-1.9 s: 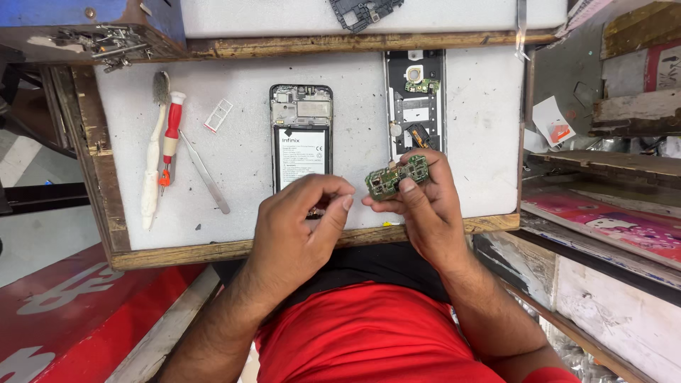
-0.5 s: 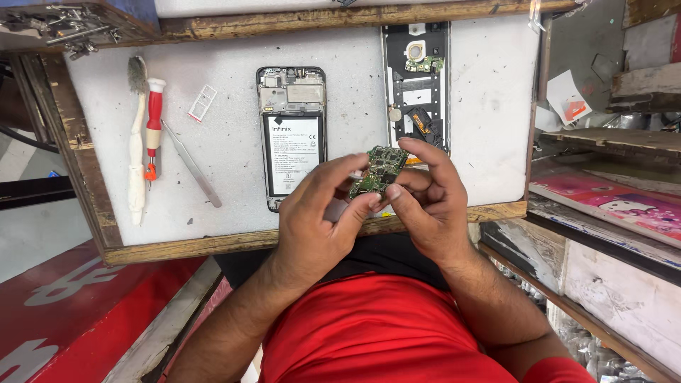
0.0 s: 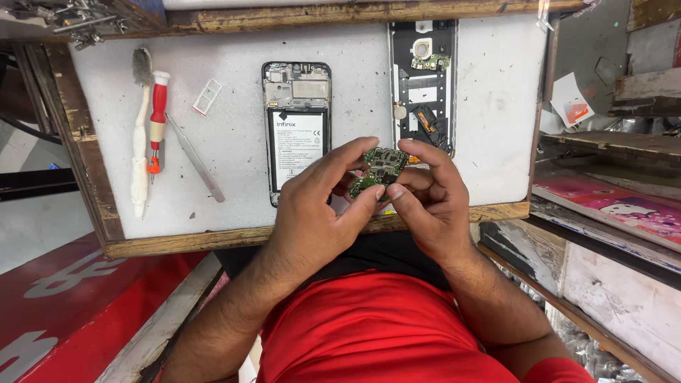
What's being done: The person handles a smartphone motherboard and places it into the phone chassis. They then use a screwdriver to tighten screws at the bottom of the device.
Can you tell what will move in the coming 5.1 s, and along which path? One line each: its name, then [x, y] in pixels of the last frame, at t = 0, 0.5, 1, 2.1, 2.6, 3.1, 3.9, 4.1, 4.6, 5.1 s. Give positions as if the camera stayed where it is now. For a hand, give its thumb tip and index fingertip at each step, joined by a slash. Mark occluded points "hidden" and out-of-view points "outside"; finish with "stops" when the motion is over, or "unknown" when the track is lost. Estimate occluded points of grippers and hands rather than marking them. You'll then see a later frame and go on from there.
large green motherboard: [379, 172] [381, 175] [381, 172] [390, 156] [378, 160] [377, 160] [373, 183] [362, 183] [369, 184] [378, 185]
left hand: [379, 191]/[372, 138] [372, 191]/[371, 151] [377, 191]/[371, 148] [376, 199]/[371, 184] [368, 189]/[368, 177] [369, 193]/[371, 180] [353, 217]/[353, 202] [368, 199]/[368, 185] [374, 184]/[382, 172] [376, 186]/[375, 163]
right hand: [395, 189]/[406, 145] [395, 192]/[407, 145] [394, 190]/[408, 144] [407, 177]/[423, 132] [394, 189]/[404, 128] [395, 198]/[401, 145] [408, 185]/[400, 160] [391, 194]/[387, 157] [392, 189]/[385, 173] [396, 184]/[390, 173]

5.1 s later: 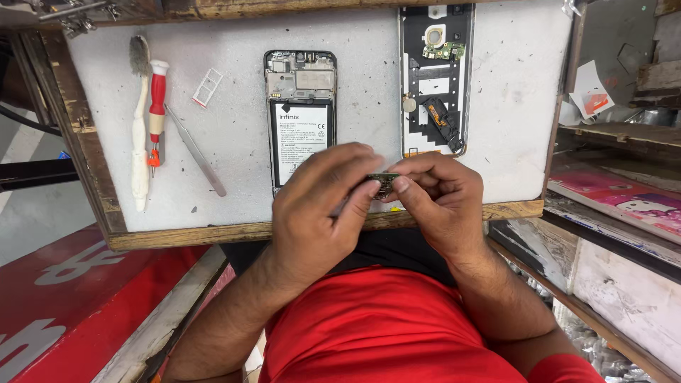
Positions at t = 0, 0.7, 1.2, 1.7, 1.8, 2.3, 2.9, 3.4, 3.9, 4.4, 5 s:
large green motherboard: [381, 182] [362, 186] [401, 150] [387, 170] [384, 177] [373, 163] [362, 160] [360, 170] [354, 151] [362, 140] [362, 140]
phone chassis with Infinix battery: [301, 124] [301, 124] [301, 124] [301, 124] [301, 124] [297, 115] stops
left hand: [379, 184]/[379, 161] [364, 189]/[359, 124] [360, 177]/[362, 136] [355, 168]/[353, 160] [351, 176]/[352, 168] [324, 185]/[295, 139] [250, 199]/[236, 173] [340, 197]/[324, 143] [345, 182]/[324, 134] [289, 170]/[279, 151] [252, 161]/[251, 153]
right hand: [401, 181]/[394, 170] [403, 177]/[387, 174] [421, 164]/[415, 168] [389, 188]/[382, 169] [396, 180]/[387, 160] [396, 168]/[399, 137] [388, 172]/[389, 134] [393, 178]/[395, 136] [483, 154]/[465, 154] [452, 73]/[455, 35] [478, 54]/[478, 53]

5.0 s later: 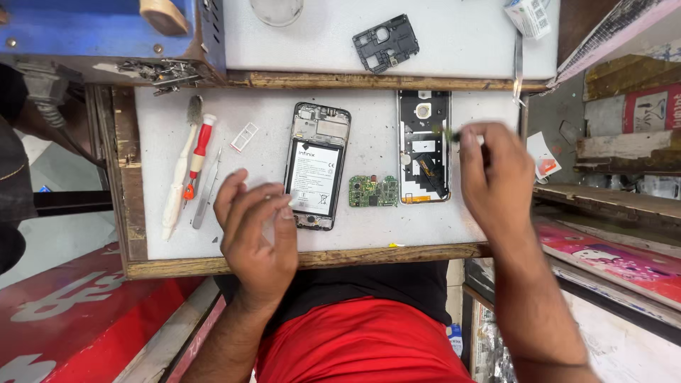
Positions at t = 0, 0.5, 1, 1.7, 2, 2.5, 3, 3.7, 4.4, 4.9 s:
small green charging board: [447, 134] [391, 224] [385, 238] [277, 243] [273, 240] [305, 227] [317, 223] [311, 223] [329, 221] [329, 222]
left hand: [286, 204]/[289, 197] [384, 231]/[385, 209] [379, 245]/[381, 223] [270, 256]/[266, 237] [263, 250]/[264, 232] [297, 240]/[300, 229] [313, 236]/[307, 218] [307, 239]/[300, 217] [318, 233]/[316, 222] [312, 237]/[316, 219]
right hand: [467, 133]/[466, 132] [412, 226]/[404, 225] [410, 229]/[397, 236] [340, 244]/[334, 227] [325, 227]/[322, 219] [349, 209]/[349, 203] [372, 211]/[367, 207] [351, 253]/[344, 233] [359, 247]/[354, 228] [356, 241]/[354, 208]

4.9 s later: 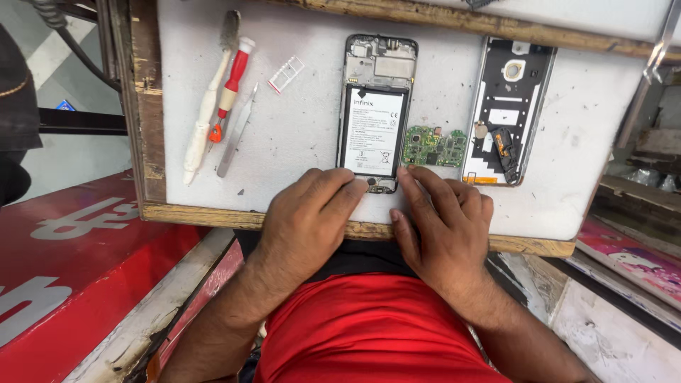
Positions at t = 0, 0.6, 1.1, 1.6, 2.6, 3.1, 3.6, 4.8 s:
left hand: [351, 199]/[360, 180] [353, 196]/[355, 180] [364, 200]/[371, 180] [368, 198]/[371, 183] [365, 200]/[360, 180] [365, 200]/[361, 180] [363, 196]/[357, 181] [358, 208]/[374, 178]
right hand: [397, 210]/[403, 172] [393, 210]/[400, 173] [409, 213]/[398, 180] [416, 208]/[406, 174] [401, 212]/[395, 187] [402, 217]/[392, 193] [402, 218]/[391, 195] [396, 218]/[388, 193]

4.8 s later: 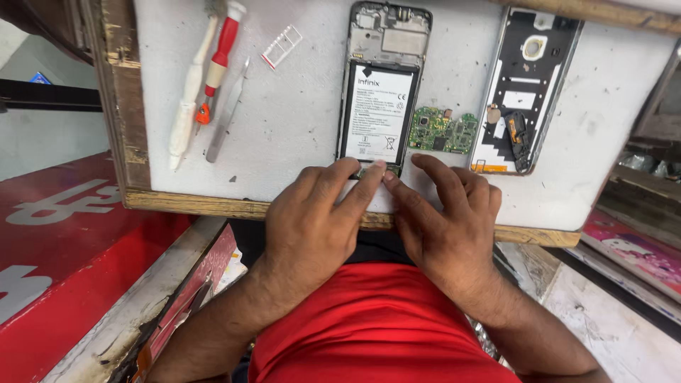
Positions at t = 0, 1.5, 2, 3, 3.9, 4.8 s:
small green charging board: [377, 171] [380, 170] [383, 171] [383, 170] [389, 170] [393, 172]
left hand: [360, 195]/[377, 164] [373, 171]/[366, 163] [377, 172]/[367, 161] [383, 175]/[365, 162] [382, 168]/[373, 160] [377, 178]/[384, 163]

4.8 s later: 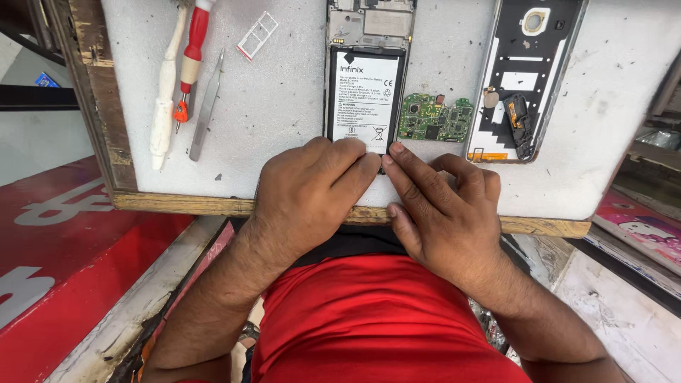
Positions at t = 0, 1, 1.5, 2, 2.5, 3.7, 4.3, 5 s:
left hand: [365, 172]/[370, 156] [340, 188]/[366, 164] [343, 186]/[368, 165] [349, 186]/[367, 164] [347, 186]/[369, 162] [346, 187]/[370, 166] [355, 204]/[362, 174] [368, 164]/[361, 149]

